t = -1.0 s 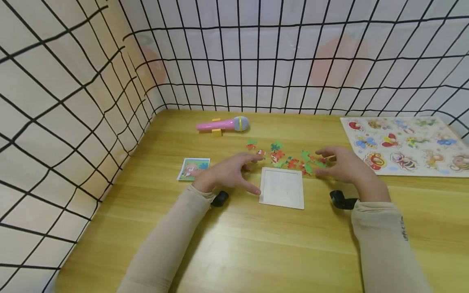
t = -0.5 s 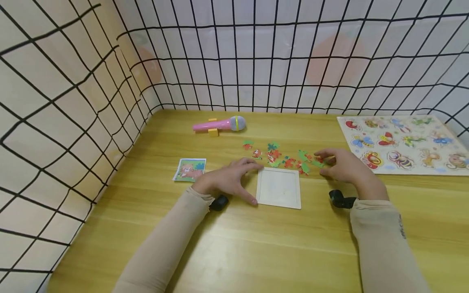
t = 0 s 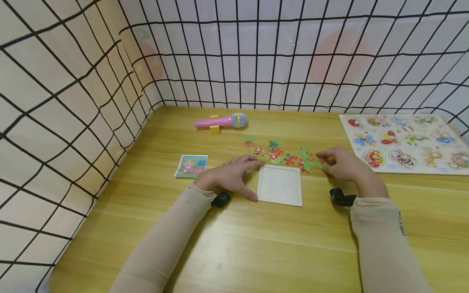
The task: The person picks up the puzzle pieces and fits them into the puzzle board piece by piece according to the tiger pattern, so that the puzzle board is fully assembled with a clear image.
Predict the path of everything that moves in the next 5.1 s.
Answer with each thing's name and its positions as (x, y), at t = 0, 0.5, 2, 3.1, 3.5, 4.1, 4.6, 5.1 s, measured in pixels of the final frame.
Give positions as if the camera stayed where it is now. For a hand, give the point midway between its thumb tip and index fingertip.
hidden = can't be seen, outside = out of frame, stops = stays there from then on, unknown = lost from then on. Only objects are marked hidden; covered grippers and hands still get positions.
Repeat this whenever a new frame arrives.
green corner puzzle piece with orange tiger ear: (320, 162) (321, 164) (309, 160) (270, 174) stops
right hand: (321, 161) (322, 164) (312, 160) (276, 173) stops

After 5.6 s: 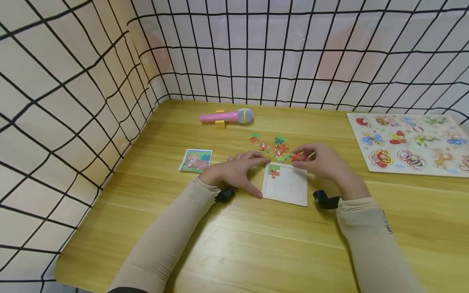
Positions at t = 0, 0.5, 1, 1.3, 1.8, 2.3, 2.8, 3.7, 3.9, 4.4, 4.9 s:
green edge puzzle piece with orange strip: (312, 151) (311, 151) (315, 154) (320, 158) (322, 159) (326, 160) (327, 154) (312, 157) (303, 159) (286, 168) (285, 169)
right hand: (295, 159) (315, 152) (320, 154) (323, 154) (323, 157) (327, 159) (324, 154) (313, 157) (307, 160) (292, 168) (289, 170)

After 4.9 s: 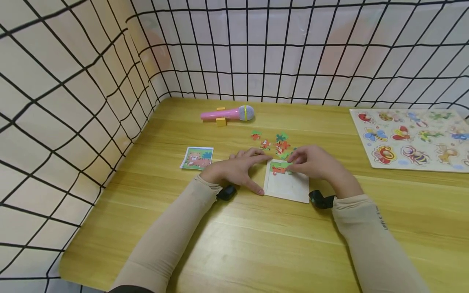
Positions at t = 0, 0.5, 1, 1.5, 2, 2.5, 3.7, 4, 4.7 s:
right hand: (290, 167) (289, 169) (288, 170) (288, 170) (287, 170) (295, 165) (312, 158) stops

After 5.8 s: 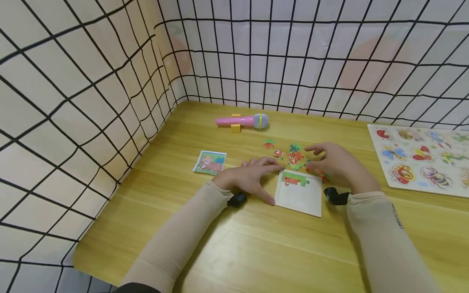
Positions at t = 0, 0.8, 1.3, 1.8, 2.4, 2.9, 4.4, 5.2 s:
dark green leaf puzzle piece: (295, 148) (294, 148) (297, 146) (302, 146) (315, 176) (313, 185) (309, 183) (309, 183)
left hand: (283, 184) (284, 184) (284, 184) (285, 185) (285, 185) (284, 185) (284, 184) (281, 166)
right hand: (307, 158) (296, 146) (297, 144) (303, 145) (316, 173) (315, 182) stops

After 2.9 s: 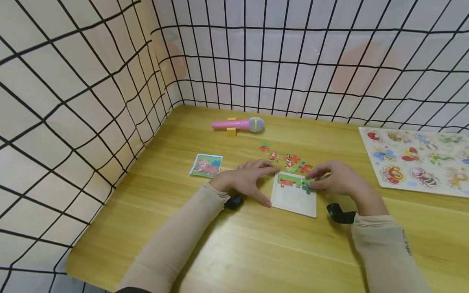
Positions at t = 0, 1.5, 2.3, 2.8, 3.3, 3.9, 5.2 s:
tiger face puzzle piece: (273, 155) (273, 155) (273, 155) (273, 156) (271, 159) (282, 173) (284, 187)
left hand: (279, 186) (280, 186) (276, 167) (276, 157) (272, 161) (282, 171) (289, 190)

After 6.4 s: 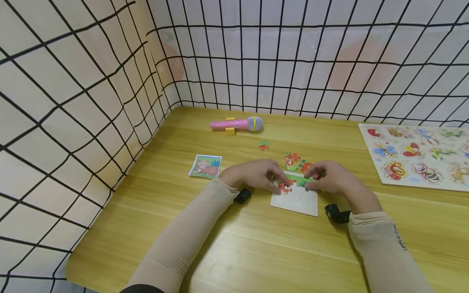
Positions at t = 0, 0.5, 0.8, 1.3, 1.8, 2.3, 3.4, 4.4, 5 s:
orange tiger body puzzle piece: (292, 159) (292, 159) (292, 159) (292, 159) (292, 159) (292, 159) (290, 158) (299, 161) (298, 183)
left hand: (288, 190) (287, 189) (288, 189) (284, 184) (280, 179) stops
right hand: (307, 182) (306, 181) (306, 181) (315, 177) (321, 176) (312, 170) (293, 157) (302, 161) (299, 179)

